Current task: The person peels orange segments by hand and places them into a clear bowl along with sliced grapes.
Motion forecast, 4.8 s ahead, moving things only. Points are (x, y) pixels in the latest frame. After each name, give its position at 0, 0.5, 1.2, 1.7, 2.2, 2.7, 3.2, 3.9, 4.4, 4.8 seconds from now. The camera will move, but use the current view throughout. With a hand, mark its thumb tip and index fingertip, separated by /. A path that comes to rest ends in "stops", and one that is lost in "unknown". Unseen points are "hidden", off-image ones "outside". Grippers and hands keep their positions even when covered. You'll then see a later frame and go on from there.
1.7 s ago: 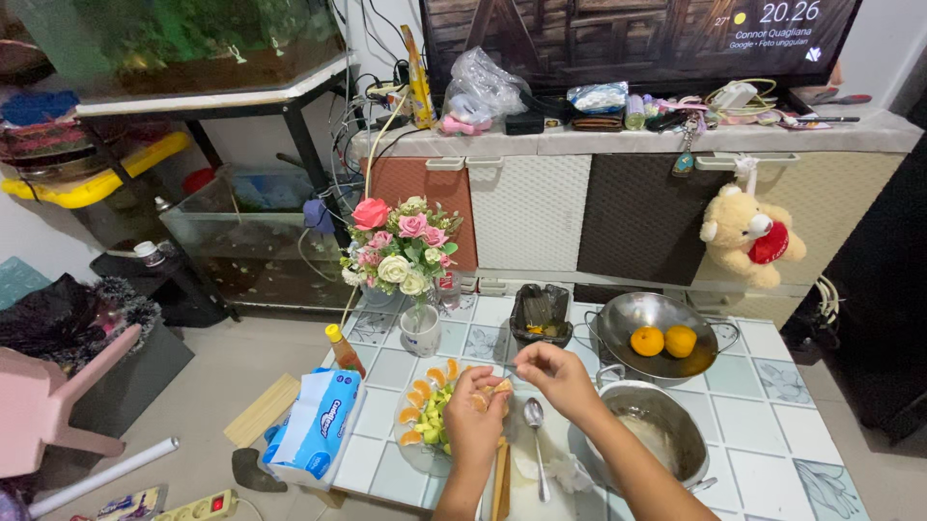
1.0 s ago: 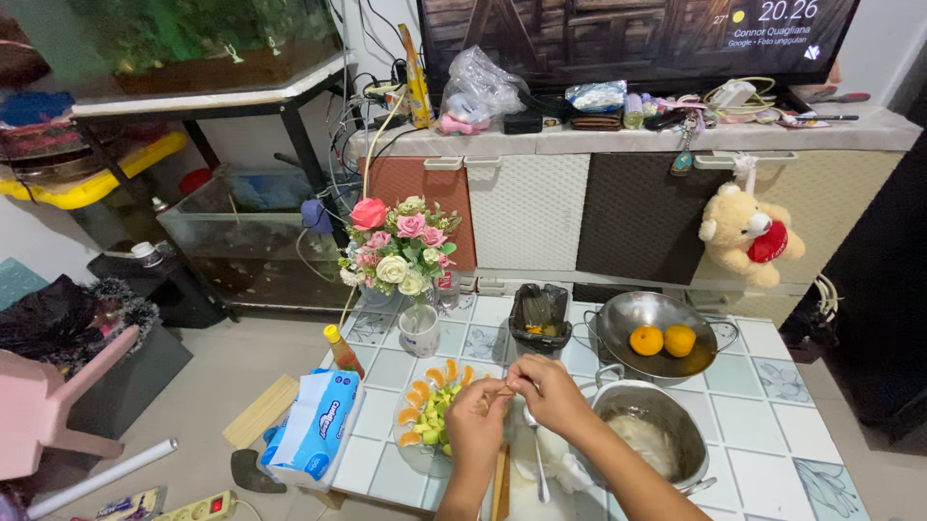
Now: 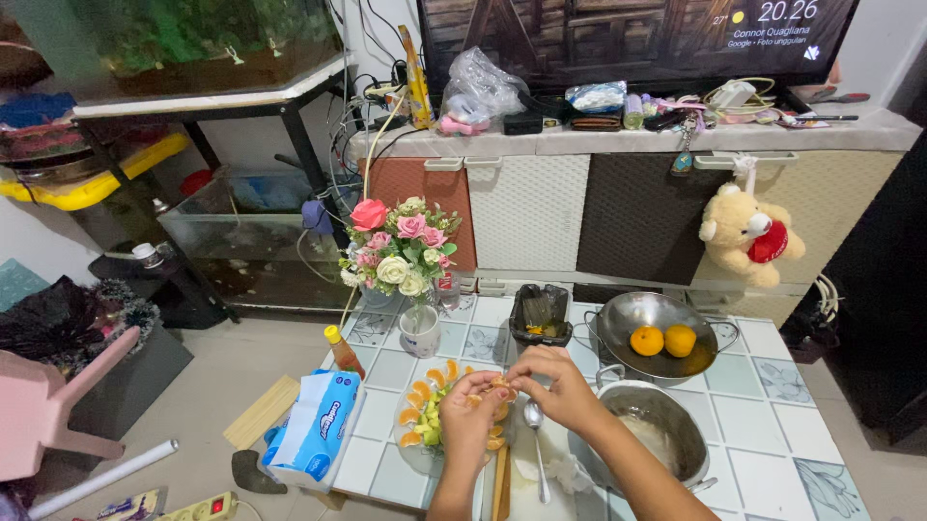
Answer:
peeled orange segments: (498, 385) (503, 387) (492, 383) (491, 383) (494, 384) (495, 383) (501, 386) (502, 369) (511, 344) (518, 339)
left hand: (503, 392)/(497, 378) (501, 389)/(494, 378) (485, 380)/(472, 382) (488, 381)/(475, 386) (491, 383)/(479, 383) (491, 381)/(480, 384) (497, 384)/(486, 381) (501, 369)/(490, 369) (510, 343)/(501, 343) (516, 339)/(511, 336)
right hand: (513, 384)/(513, 379) (518, 379)/(522, 379) (512, 386)/(511, 382) (512, 388)/(515, 389) (523, 372)/(527, 375) (512, 383)/(514, 382) (519, 381)/(523, 383) (532, 352)/(530, 349) (524, 346)/(526, 345) (533, 330)/(537, 333)

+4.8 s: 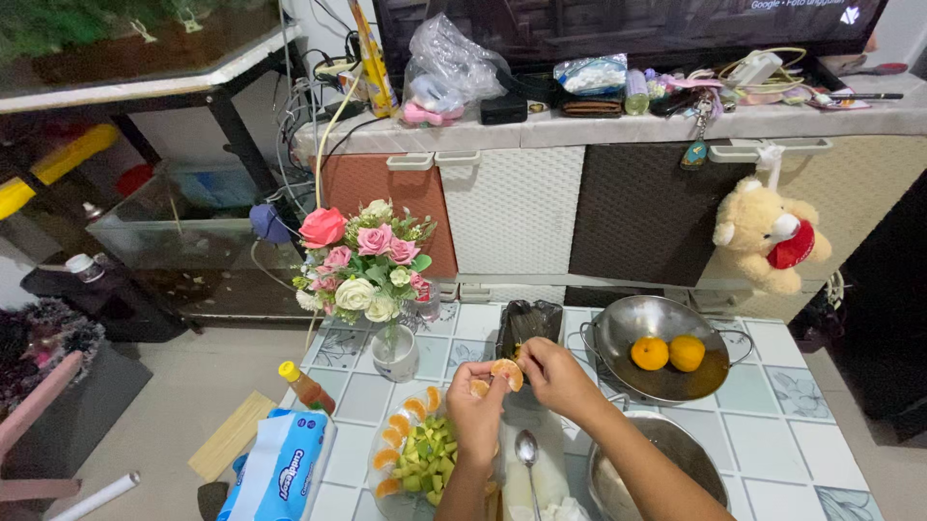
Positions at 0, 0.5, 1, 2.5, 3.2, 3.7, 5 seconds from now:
peeled orange segments: (505, 373) (506, 372) (506, 373) (503, 384) (512, 399) (508, 397) (500, 409)
left hand: (503, 374)/(497, 369) (503, 372)/(494, 366) (503, 374)/(496, 369) (491, 386)/(488, 381) (499, 396)/(492, 392) (499, 398)/(492, 392) (486, 403)/(482, 397)
right hand: (523, 362)/(527, 365) (529, 338)/(526, 331) (532, 341)/(526, 339) (534, 396)/(524, 393) (534, 408)/(538, 406) (545, 399)/(549, 401) (523, 441)/(521, 429)

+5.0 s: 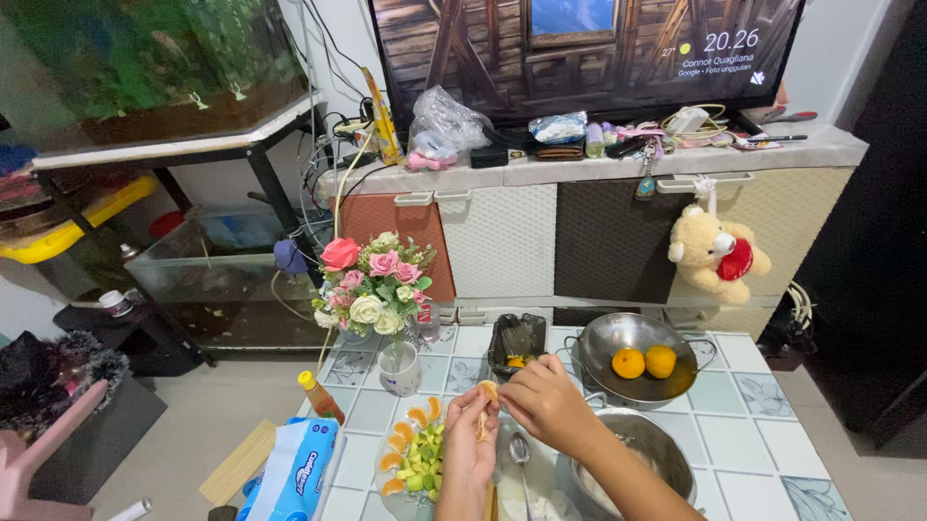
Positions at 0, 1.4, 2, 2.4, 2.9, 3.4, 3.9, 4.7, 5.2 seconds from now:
right hand: (504, 405)/(502, 394) (512, 395)/(513, 390) (511, 398)/(508, 382) (511, 385)/(517, 385) (519, 378)/(522, 379) (512, 397)/(511, 391) (522, 371)/(521, 367) (520, 351)/(512, 350) (520, 352)/(525, 353)

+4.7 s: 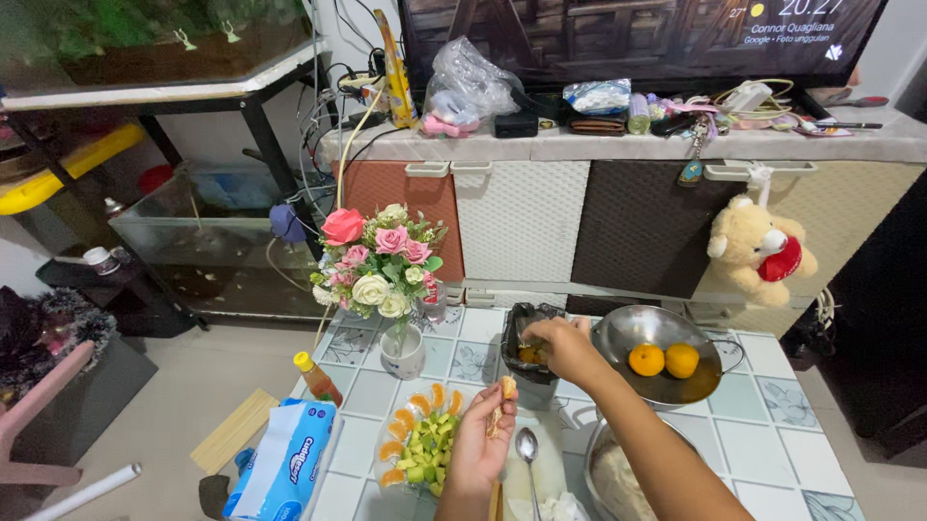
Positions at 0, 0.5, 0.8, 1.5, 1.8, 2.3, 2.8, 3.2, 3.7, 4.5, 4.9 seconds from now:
peeled orange segments: (507, 389) (510, 391) (511, 391) (506, 386) (509, 386) (514, 389) (516, 393) (516, 394) (521, 398) stops
right hand: (538, 347)/(530, 345) (538, 349)/(545, 351) (537, 343)/(527, 333) (538, 378)/(532, 375) (535, 401)/(532, 394) (535, 403)/(541, 398) (544, 408)/(548, 406) (541, 411)/(542, 408) (543, 405)/(550, 407) (557, 392)/(555, 388) (542, 410)/(546, 409)

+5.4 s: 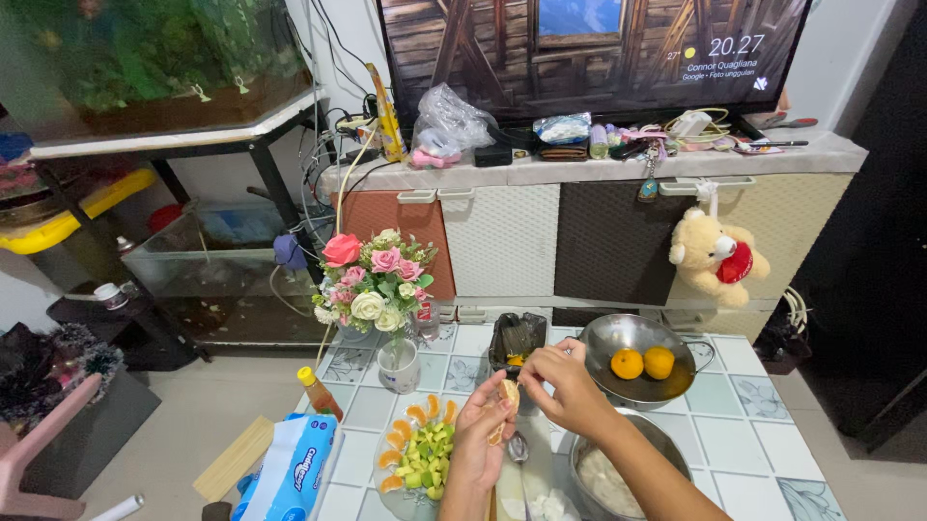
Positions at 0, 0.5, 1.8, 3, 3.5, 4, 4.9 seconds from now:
left hand: (508, 404)/(503, 374) (512, 415)/(511, 373) (504, 410)/(495, 381) (516, 414)/(503, 382) (515, 411)/(498, 380) (515, 406)/(493, 385) (514, 412)/(486, 392)
right hand: (523, 381)/(532, 383) (542, 356)/(547, 357) (529, 364)/(541, 361) (565, 378)/(536, 336) (528, 375)/(533, 373) (505, 402)/(515, 393) (518, 394)/(521, 396)

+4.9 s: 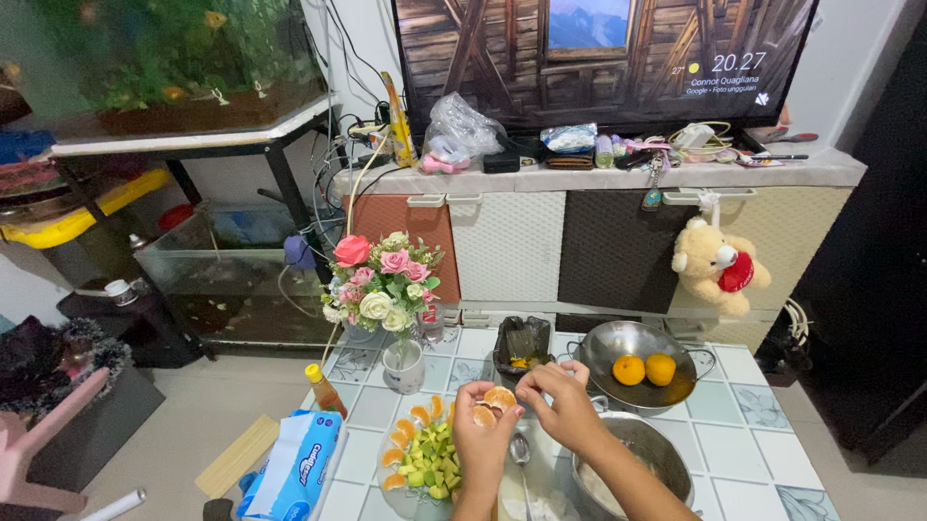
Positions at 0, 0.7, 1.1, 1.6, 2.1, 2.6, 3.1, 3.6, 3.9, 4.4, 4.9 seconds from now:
right hand: (523, 392)/(526, 394) (522, 400)/(525, 400) (523, 401)/(526, 403) (526, 397)/(531, 396) (538, 386)/(543, 385) (533, 382)/(538, 383) (539, 359)/(539, 358) (561, 368)/(549, 363) (568, 372)/(559, 364) (538, 362)/(544, 360) (546, 359)/(530, 350)

